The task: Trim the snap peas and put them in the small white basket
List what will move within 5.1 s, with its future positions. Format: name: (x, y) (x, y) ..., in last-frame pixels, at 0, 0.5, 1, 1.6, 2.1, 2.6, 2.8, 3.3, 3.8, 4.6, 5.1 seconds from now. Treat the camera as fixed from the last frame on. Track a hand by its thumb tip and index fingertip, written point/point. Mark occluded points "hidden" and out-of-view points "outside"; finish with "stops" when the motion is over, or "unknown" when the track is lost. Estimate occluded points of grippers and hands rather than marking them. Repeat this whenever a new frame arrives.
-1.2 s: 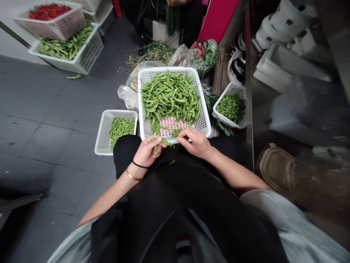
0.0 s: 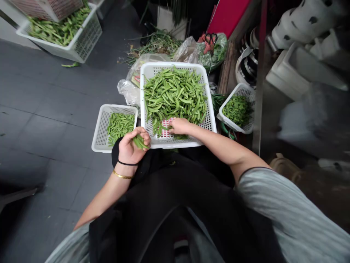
handful of snap peas: (140, 142) (156, 148) (160, 163) (158, 162) (164, 160) (129, 150) (133, 149) (156, 144) (158, 159) (133, 148) (138, 150)
green snap pea pod: (167, 128) (169, 144) (171, 159) (168, 164) (172, 166) hidden hidden hidden hidden hidden hidden
green snap pea pod: hidden hidden hidden hidden hidden hidden hidden (168, 146) (170, 167) hidden hidden
left hand: (139, 132)/(142, 133) (166, 139)/(163, 140) (174, 151)/(171, 152) (174, 156)/(174, 158) (178, 163)/(176, 164) (132, 134)/(132, 143) (137, 136)/(134, 144) (170, 144)/(165, 146) (172, 166)/(176, 164) (135, 136)/(139, 139) (150, 142)/(152, 142)
right hand: (172, 133)/(174, 130) (170, 146)/(176, 145) (178, 163)/(181, 165) (189, 144)/(190, 147) (176, 158)/(178, 157) (182, 137)/(181, 134) (164, 136)/(167, 133) (171, 150)/(174, 148) (190, 150)/(187, 148) (186, 136)/(185, 138) (161, 133)/(160, 132)

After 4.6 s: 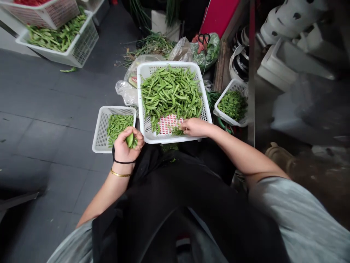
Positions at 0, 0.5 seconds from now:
left hand: (134, 130)/(137, 132) (148, 136)/(150, 136)
right hand: (183, 131)/(182, 132) (159, 129)/(158, 129)

